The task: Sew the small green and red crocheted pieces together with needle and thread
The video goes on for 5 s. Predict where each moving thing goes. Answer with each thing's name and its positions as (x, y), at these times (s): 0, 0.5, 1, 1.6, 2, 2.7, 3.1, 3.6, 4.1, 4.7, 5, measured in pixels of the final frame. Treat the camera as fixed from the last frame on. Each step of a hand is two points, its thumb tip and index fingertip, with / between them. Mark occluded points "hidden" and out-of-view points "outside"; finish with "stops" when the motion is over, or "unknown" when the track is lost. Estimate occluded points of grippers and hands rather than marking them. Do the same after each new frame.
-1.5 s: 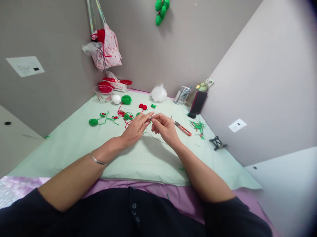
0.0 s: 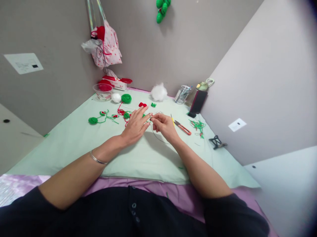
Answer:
needle with dark thread: (152, 128) (152, 128) (152, 127) (151, 124) (162, 109) (166, 110) (168, 116) (167, 113) (169, 113) (170, 131) (171, 131)
left hand: (150, 123)/(153, 115) (148, 123)/(153, 116) (148, 117)/(146, 117) (146, 116)/(144, 119) (125, 103)/(122, 104) (133, 108)/(131, 110) (156, 133)/(156, 125) (160, 131)/(157, 134) (139, 133)/(136, 134) (129, 123)/(130, 123) (139, 138)/(141, 135)
right hand: (151, 119)/(151, 122) (151, 119)/(151, 121) (150, 120)/(149, 122) (154, 118)/(153, 120) (169, 109)/(168, 111) (182, 103)/(183, 105) (187, 99)/(186, 105) (185, 92)/(184, 99) (224, 87)/(223, 92) (210, 93)/(213, 98) (216, 96)/(216, 101)

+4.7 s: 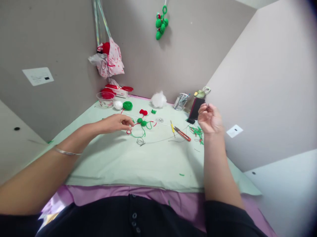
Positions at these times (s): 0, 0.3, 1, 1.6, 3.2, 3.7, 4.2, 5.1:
needle with dark thread: (171, 137) (171, 137) (167, 122) (175, 139) (183, 138) (169, 131) (164, 140) (156, 139)
left hand: (131, 130)/(132, 129) (140, 144)/(143, 142) (110, 108)/(110, 108) (122, 130)/(122, 134) (168, 140)/(168, 143) (142, 138)/(141, 139) (135, 138)/(134, 140) (148, 130)/(145, 131)
right hand: (207, 102)/(210, 106) (212, 104)/(213, 109) (213, 113)/(216, 118) (216, 114)/(219, 118) (211, 107)/(212, 110) (217, 111)/(217, 113) (222, 117)/(223, 118) (159, 122)/(154, 122)

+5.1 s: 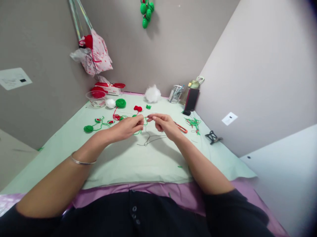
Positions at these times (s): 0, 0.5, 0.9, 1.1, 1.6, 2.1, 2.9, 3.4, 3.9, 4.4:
needle with dark thread: (151, 135) (149, 135) (145, 132) (145, 132) (147, 132) (152, 133) (146, 130) (147, 131) (152, 133) (145, 129)
left hand: (142, 126)/(140, 128) (144, 129)/(142, 131) (143, 118)/(142, 121) (143, 120)/(144, 120) (145, 127)/(140, 128) (141, 120)/(137, 118) (145, 124)/(145, 126) (146, 125)/(140, 126) (149, 129)/(145, 130) (145, 122)/(144, 122)
right hand: (152, 117)/(148, 118) (148, 127)/(147, 129) (144, 126)/(143, 128) (143, 127)/(142, 130) (146, 126)/(147, 129) (149, 121)/(150, 124) (147, 124)/(147, 129) (146, 125)/(147, 129) (152, 119)/(152, 122) (144, 126)/(143, 129)

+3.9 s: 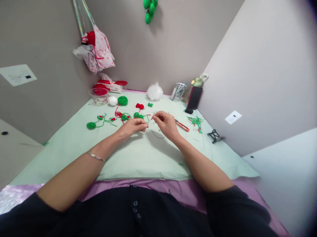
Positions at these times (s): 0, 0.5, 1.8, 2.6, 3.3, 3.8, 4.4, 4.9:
needle with dark thread: (154, 130) (146, 126) (154, 131) (147, 128) (152, 131) (146, 127) stops
left hand: (150, 126)/(147, 127) (146, 120)/(146, 120) (148, 122)/(144, 126) (145, 123)/(146, 125) (142, 115)/(145, 118) (141, 114)/(141, 117) (145, 128)/(144, 129) (146, 123)/(140, 124)
right hand: (154, 117)/(153, 120) (145, 123)/(145, 127) (155, 116)/(155, 120) (148, 121)/(147, 126) (152, 118)/(152, 122) (147, 122)/(146, 126) stops

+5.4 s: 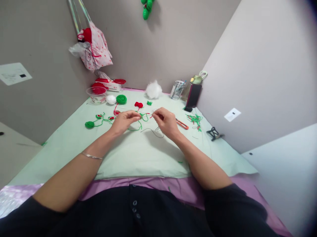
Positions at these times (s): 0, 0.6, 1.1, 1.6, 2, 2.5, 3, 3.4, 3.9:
needle with dark thread: (154, 130) (142, 124) (148, 127) (150, 129) (156, 130) stops
small green crocheted ball with yarn tails: (140, 116) (140, 116) (140, 116) (140, 116) (140, 116) (140, 116) (139, 115) (144, 114) (143, 109)
left hand: (142, 118)/(140, 117) (142, 115)/(142, 116) (146, 125)/(142, 126) (140, 115)/(135, 116) (141, 118)/(140, 119) (143, 127)/(141, 132) (140, 117)/(142, 117) (145, 116)/(146, 112) (141, 108)/(141, 109)
right hand: (154, 115)/(154, 119) (143, 125)/(143, 132) (150, 119)/(149, 124) (149, 119)/(149, 124) (155, 115)/(155, 118) (155, 114)/(152, 116) (160, 110)/(157, 105) (160, 108)/(160, 109) (149, 118)/(149, 119)

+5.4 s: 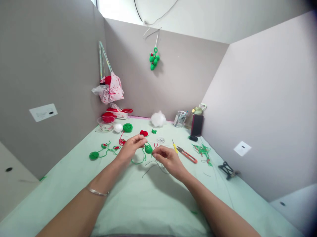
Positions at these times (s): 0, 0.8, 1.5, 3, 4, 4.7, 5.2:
small green crocheted ball with yarn tails: (149, 149) (150, 146) (150, 145) (153, 149) stops
left hand: (149, 139)/(146, 143) (138, 129)/(138, 136) (151, 145)/(151, 145) (158, 152)/(157, 146) (161, 154)/(157, 146) (161, 154)/(157, 149) (157, 152)/(158, 147)
right hand: (153, 155)/(153, 156) (155, 151)/(155, 154) (158, 153)/(153, 152) (157, 154)/(157, 153) (158, 151)/(159, 150) (157, 153)/(158, 153) (159, 153)/(157, 146)

